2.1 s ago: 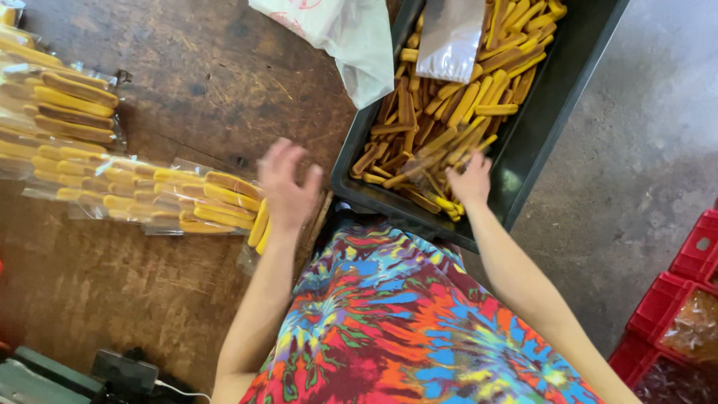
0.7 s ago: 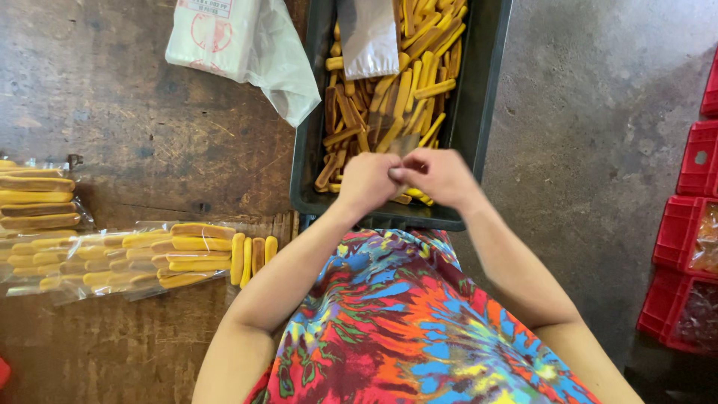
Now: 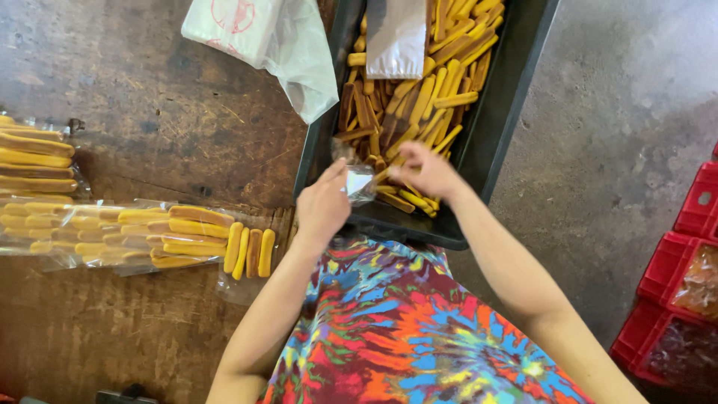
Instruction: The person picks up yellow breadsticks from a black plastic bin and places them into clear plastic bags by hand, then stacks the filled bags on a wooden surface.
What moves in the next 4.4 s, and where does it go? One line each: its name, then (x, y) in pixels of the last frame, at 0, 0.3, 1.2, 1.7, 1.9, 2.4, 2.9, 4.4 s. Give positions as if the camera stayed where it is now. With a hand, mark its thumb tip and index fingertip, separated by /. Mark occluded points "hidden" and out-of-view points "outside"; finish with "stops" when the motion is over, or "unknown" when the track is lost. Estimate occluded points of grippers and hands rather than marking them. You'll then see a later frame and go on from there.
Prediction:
clear plastic bag: (355, 177) (327, 181) (370, 162) (328, 180) (322, 181) (391, 148) (389, 165) (368, 179)
bunch of yellow breadsticks: hidden (448, 92) (484, 120) (434, 119) (438, 127) (409, 214) (389, 187) (366, 185)
left hand: (342, 193)/(351, 174) (305, 204)/(309, 179) (347, 176)/(356, 153) (312, 194)/(316, 172) (302, 195)/(309, 172) (384, 195)/(400, 166) (379, 202)/(387, 166) (328, 152)/(341, 152)
right hand: (401, 166)/(410, 147) (432, 78)/(453, 70) (472, 108)/(481, 97) (431, 131)/(446, 121) (428, 137)/(448, 127) (394, 211)/(393, 186) (400, 194)/(390, 212) (390, 213)/(392, 202)

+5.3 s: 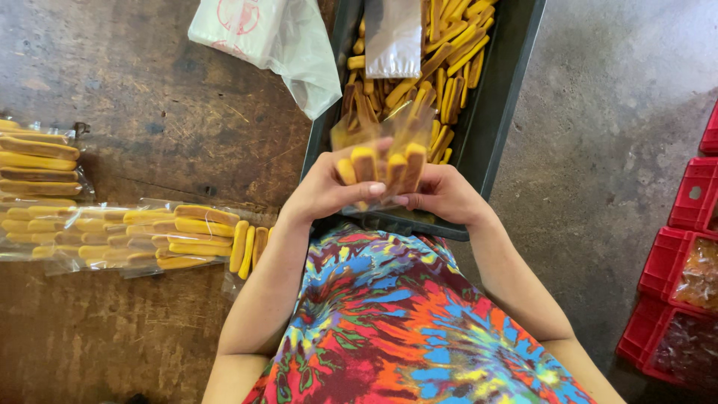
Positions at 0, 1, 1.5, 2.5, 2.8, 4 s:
clear plastic bag: (384, 157) (263, 168) (108, 172) (78, 173) (103, 186) (103, 186)
bunch of yellow breadsticks: (381, 171) (271, 181) (117, 175) (76, 174) (101, 187) (101, 187)
clear plastic bag: (399, 127) (399, 127) (399, 127) (399, 127) (399, 127) (396, 181)
left hand: (379, 187)/(385, 151) (190, 167)/(208, 157) (19, 203)/(15, 204) (115, 191)/(90, 177) (140, 188)/(115, 162) (399, 186)/(392, 188)
right hand: (399, 203)/(394, 193) (273, 196)/(261, 181) (91, 174)/(85, 158) (361, 190)/(361, 185) (406, 154)/(419, 142) (419, 173)/(425, 164)

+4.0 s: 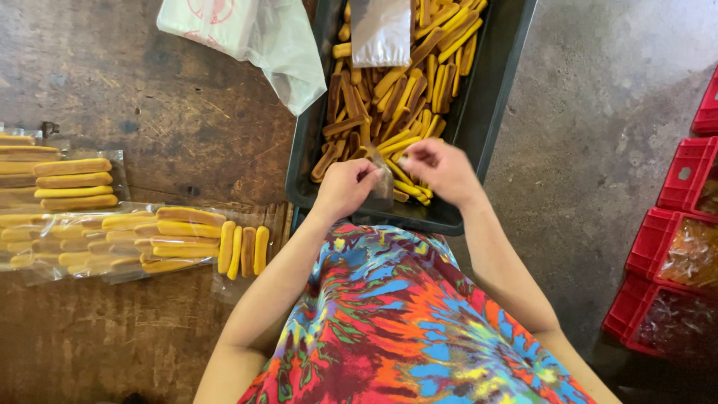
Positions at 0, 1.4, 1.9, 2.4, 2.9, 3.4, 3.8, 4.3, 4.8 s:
clear plastic bag: (381, 171) (303, 185) (331, 158) (354, 132) (411, 128) (392, 155) (385, 152) (411, 168) (410, 131)
bunch of yellow breadsticks: hidden (407, 83) (418, 94) (435, 146) (422, 192) (398, 171) (383, 156) (408, 169) (400, 161)
left hand: (383, 177)/(376, 179) (278, 205)/(276, 178) (306, 175)/(310, 151) (338, 149)/(349, 121) (397, 172)/(408, 145) (373, 176)/(387, 141) (374, 168)/(378, 123) (393, 169)/(370, 118) (412, 189)/(399, 156)
right hand: (403, 163)/(410, 153) (394, 98)/(399, 90) (414, 110)/(412, 86) (438, 165)/(426, 140) (432, 200)/(398, 186) (418, 156)/(388, 173) (388, 190)/(394, 179) (433, 152)/(450, 162) (439, 180)/(407, 147)

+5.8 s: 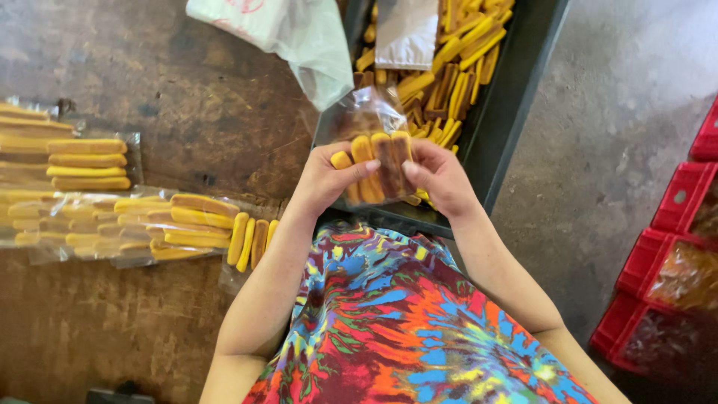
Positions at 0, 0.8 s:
clear plastic bag: (370, 148) (233, 154)
bunch of yellow breadsticks: (375, 166) (235, 166)
left hand: (371, 165)/(375, 155) (247, 181)/(245, 165)
right hand: (402, 168)/(392, 153) (258, 137)/(258, 126)

